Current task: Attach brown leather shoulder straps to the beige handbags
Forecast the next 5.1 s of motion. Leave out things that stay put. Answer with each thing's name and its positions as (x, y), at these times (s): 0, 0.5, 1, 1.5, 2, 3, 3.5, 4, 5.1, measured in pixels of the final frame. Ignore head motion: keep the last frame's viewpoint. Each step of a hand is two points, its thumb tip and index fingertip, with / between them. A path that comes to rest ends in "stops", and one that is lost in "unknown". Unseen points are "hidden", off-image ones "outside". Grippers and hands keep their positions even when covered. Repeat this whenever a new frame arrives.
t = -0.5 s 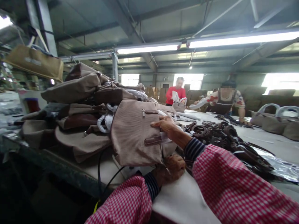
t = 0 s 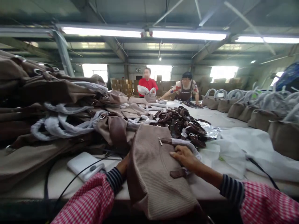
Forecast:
beige handbag with wrapped handles: (156, 171) (159, 173) (166, 187) (180, 189) (164, 184) (177, 102) (150, 170) (155, 176) (155, 173)
right hand: (171, 151)/(177, 155) (188, 148)/(185, 143) (192, 144)/(192, 145) (186, 129)/(179, 127) (171, 141)/(169, 138) (196, 111)/(205, 112) (184, 194)/(180, 198) (178, 146)/(178, 146) (156, 176)/(148, 174)

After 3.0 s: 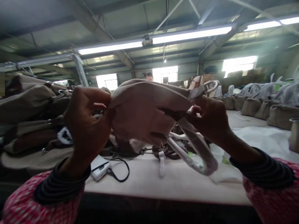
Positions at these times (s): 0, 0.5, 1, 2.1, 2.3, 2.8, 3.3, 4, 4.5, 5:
beige handbag with wrapped handles: (147, 112) (146, 171) (153, 178) (149, 174) (152, 179) (152, 182) (152, 180) (152, 187) (147, 186) (154, 178)
left hand: (120, 109)/(110, 101) (135, 157)/(140, 157) (156, 143)/(155, 137) (169, 141)/(166, 141) (165, 138)/(163, 142) (164, 135)/(159, 135) (162, 136)/(157, 135) (158, 136)/(157, 135) (172, 186)/(168, 180) (172, 150)/(159, 156)
right hand: (178, 115)/(187, 116) (180, 194)/(175, 197) (178, 148)/(178, 147) (152, 176)/(144, 173) (171, 162)/(168, 164) (175, 162)/(173, 162) (165, 144)/(163, 145) (178, 195)/(184, 203) (172, 182)/(177, 189) (179, 155)/(183, 161)

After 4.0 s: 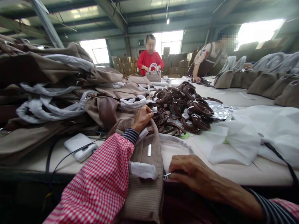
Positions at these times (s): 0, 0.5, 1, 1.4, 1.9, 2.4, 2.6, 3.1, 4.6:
beige handbag with wrapped handles: (143, 168) (136, 169) (140, 169) (150, 165) (137, 159) (137, 167) (139, 164) (140, 165) (142, 162)
left hand: (152, 114)/(151, 113) (164, 170)/(160, 163) (168, 133)/(151, 140) (181, 144)/(166, 143) (182, 178)/(161, 173) (150, 160)/(146, 156) (149, 146)/(142, 150) (146, 142)/(146, 145) (144, 132)/(141, 134)
right hand: (171, 179)/(177, 185) (165, 164)/(170, 170) (176, 137)/(180, 143) (169, 140)/(166, 142) (162, 148)/(158, 145) (160, 143)/(157, 140) (153, 134)/(152, 134) (153, 130)/(153, 130) (153, 129)/(154, 130)

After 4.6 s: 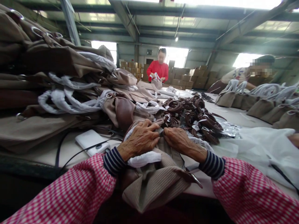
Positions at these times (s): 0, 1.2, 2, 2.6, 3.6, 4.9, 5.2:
beige handbag with wrapped handles: (154, 168) (153, 168) (157, 166) stops
left hand: (160, 138)/(156, 139) (159, 138)/(154, 141) (158, 145)/(162, 148) (164, 147)/(160, 151) (160, 144)/(159, 148) (159, 143)/(158, 147) (162, 147)/(162, 151)
right hand: (166, 136)/(166, 137) (168, 145)/(171, 149) (168, 153)/(169, 157) (198, 136)/(194, 137) (200, 148)/(198, 151) (201, 147)/(201, 150) (207, 136)/(209, 142)

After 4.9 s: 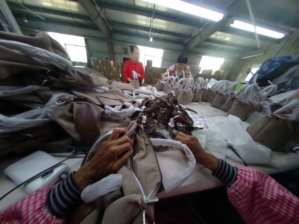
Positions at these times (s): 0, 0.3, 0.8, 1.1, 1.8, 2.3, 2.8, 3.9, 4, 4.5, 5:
beige handbag with wrapped handles: (131, 177) (133, 176) (128, 184) (130, 185) (125, 189) (128, 188) (127, 189) (131, 191) (131, 189) (133, 185) (128, 179)
small green tag: hidden (178, 134) (141, 149) hidden hidden hidden hidden hidden hidden hidden hidden
left hand: (132, 151)/(131, 155) (136, 154)/(137, 158) (136, 154)/(136, 157) (135, 154)/(135, 156) (132, 152)/(132, 155) (136, 153)/(134, 155) (132, 147)/(131, 151) (140, 146)/(138, 144) (138, 143)/(136, 140) (135, 143)/(136, 143) unknown
right hand: (176, 143)/(177, 146) (179, 133)/(182, 138) (144, 146)/(142, 145) (139, 145)/(137, 143) (142, 159)/(138, 162) (146, 156)/(143, 157) (145, 164)/(140, 167) (147, 162)/(146, 164) (147, 158)/(146, 162) (142, 132)/(140, 135) (144, 134)/(142, 138)

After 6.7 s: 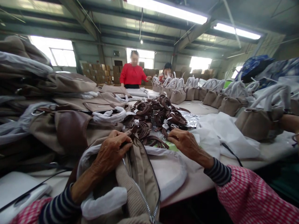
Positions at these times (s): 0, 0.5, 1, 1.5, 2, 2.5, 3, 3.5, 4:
beige handbag with wrapped handles: (124, 187) (126, 190) (125, 192) (123, 200) (122, 203) (124, 201) (124, 194) (124, 185) (122, 187)
coiled brown leather strap: (143, 129) (143, 129) (143, 129) (143, 129) (143, 129) (143, 129) (143, 129) (142, 129) (151, 122)
left hand: (130, 143)/(130, 143) (128, 142)/(129, 144) (129, 143)/(130, 144) (127, 141)/(127, 145) (125, 142)/(125, 147) (126, 142)/(125, 147) (125, 143)/(125, 146) (123, 142)/(123, 147) (120, 142)/(121, 146)
right hand: (168, 139)/(168, 141) (173, 144)/(173, 147) (170, 141)/(174, 146) (168, 148)/(167, 150) (144, 158)/(146, 161) (141, 157)/(143, 160) (164, 138)/(168, 139) (148, 136)/(146, 140) (163, 128)/(162, 134)

